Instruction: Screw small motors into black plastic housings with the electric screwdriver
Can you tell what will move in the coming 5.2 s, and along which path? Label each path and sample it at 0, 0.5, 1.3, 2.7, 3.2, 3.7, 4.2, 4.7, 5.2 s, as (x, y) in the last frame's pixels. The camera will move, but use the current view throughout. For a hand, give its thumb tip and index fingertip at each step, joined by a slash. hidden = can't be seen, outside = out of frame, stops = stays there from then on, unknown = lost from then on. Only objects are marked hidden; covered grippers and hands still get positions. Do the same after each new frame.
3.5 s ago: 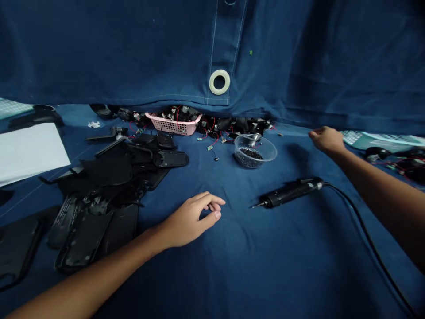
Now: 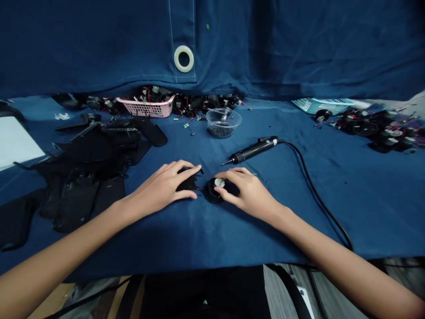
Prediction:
black plastic housing plate with notched end: (183, 182) (185, 182) (184, 184) (196, 187) stops
left hand: (197, 197)/(202, 168) (214, 114)/(215, 115) (186, 193)/(192, 181) (197, 200)/(207, 186) (190, 191)/(211, 189) (190, 192)/(210, 190) (188, 192)/(210, 190) (190, 191)/(210, 189) (190, 192)/(205, 191)
right hand: (217, 189)/(216, 179) (219, 192)/(215, 185) (217, 191)/(216, 182) (214, 202)/(209, 175) (214, 203)/(209, 175) (216, 203)/(210, 176) (217, 191)/(213, 181) (215, 200)/(209, 174) (214, 202)/(210, 175)

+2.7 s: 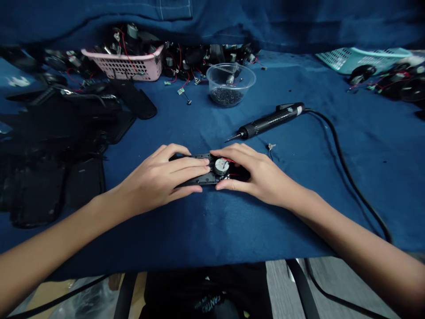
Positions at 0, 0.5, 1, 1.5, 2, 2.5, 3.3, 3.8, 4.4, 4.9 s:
left hand: (195, 186)/(208, 168) (185, 175)/(213, 173) (185, 176)/(212, 173) (183, 177)/(212, 173) (184, 175)/(212, 173) (185, 177)/(205, 175) (186, 179)/(206, 176) (186, 179)/(206, 175) (193, 182)/(210, 175) (194, 185)/(208, 174)
right hand: (217, 189)/(209, 153) (217, 190)/(210, 154) (218, 188)/(211, 155) (220, 175)/(216, 162) (218, 187)/(210, 153) (217, 189)/(211, 153) (223, 174)/(222, 161) (217, 185)/(210, 154) (219, 187)/(210, 153) (219, 189)/(210, 155)

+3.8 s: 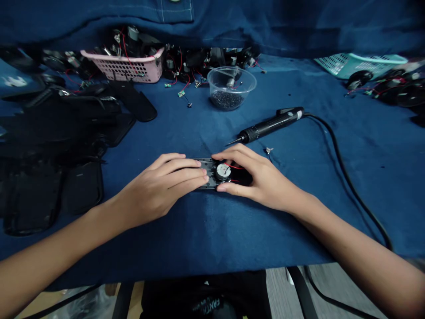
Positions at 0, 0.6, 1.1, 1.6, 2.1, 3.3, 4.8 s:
left hand: (188, 185)/(207, 181) (195, 189)/(211, 181) (195, 191)/(210, 180) (197, 193)/(210, 181) (195, 192)/(210, 180) (193, 190)/(210, 183) (193, 189)/(210, 178)

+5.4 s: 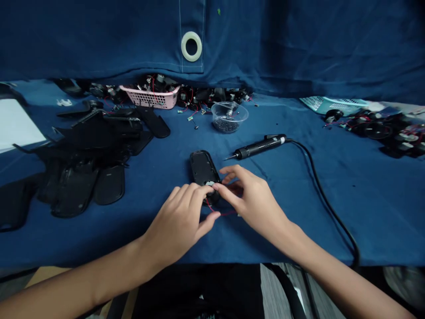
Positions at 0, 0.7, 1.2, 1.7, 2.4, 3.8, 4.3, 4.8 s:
small motor in black round mount with red wires: (210, 187) (201, 183) stops
black plastic housing plate with notched end: (204, 168) (223, 179) (226, 185) stops
black corded electric screwdriver: (258, 147) (258, 147) (258, 147) (259, 144) (268, 140) stops
left hand: (214, 211)/(212, 194) (202, 186)/(205, 178) (203, 186)/(209, 176) (188, 170)/(204, 164) (223, 124)/(223, 126) (226, 125)/(224, 123) (228, 119)/(228, 119) (241, 111)/(240, 118)
right hand: (216, 186)/(219, 176) (243, 182)/(242, 177) (261, 144)/(261, 156) (252, 137)/(256, 141) (269, 132)/(269, 148) (268, 132)/(267, 148) (268, 132)/(266, 148) (271, 131)/(270, 148)

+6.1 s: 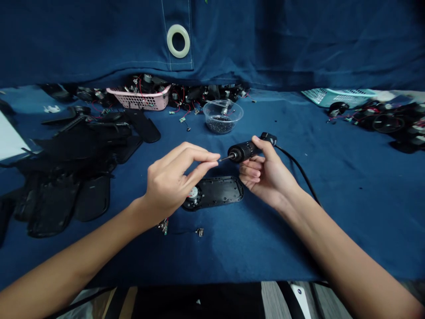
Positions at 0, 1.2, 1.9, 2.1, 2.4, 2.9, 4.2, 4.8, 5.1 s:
small motor in black round mount with red wires: (193, 193) hidden hidden hidden hidden hidden (203, 189) (206, 189) (206, 189)
black plastic housing plate with notched end: (219, 191) (219, 191) (219, 191) (219, 191) (219, 191) (219, 191) (228, 192) stops
black corded electric screwdriver: (250, 148) (251, 148) (254, 147) (255, 147) (254, 147) (256, 148) (310, 104) (281, 113) (280, 108)
left hand: (215, 162)/(219, 163) (217, 168)/(225, 163) (226, 159)/(231, 157) (224, 162)/(231, 150) (217, 161)/(220, 157) (228, 168)/(229, 153) (210, 210)/(211, 180) (216, 210)/(215, 179) (215, 210)/(215, 179)
right hand: (254, 136)/(256, 159) (255, 135)/(251, 157) (258, 133)/(254, 155) (258, 134)/(255, 157) (259, 134)/(255, 156) (258, 136)/(257, 160) (275, 110)/(275, 120) (246, 128)/(251, 133) (237, 130)/(245, 133)

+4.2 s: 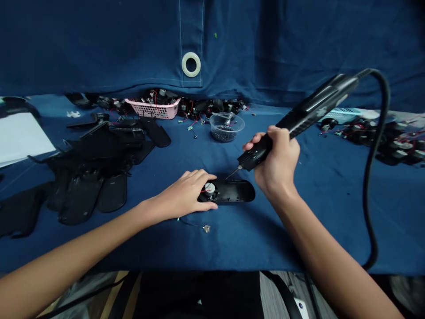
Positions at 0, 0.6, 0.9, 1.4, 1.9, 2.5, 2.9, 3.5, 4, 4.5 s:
black corded electric screwdriver: (296, 122) (275, 127) (274, 125) (244, 119) (244, 117) (246, 128) stops
right hand: (271, 125)/(271, 132) (249, 138)/(252, 142) (242, 139)/(248, 142) (211, 145)/(226, 133) (211, 148)/(222, 136) (213, 142)/(226, 137) (221, 143)/(221, 136) (216, 146)/(216, 140) (227, 139)/(217, 137) (220, 143)/(210, 138)

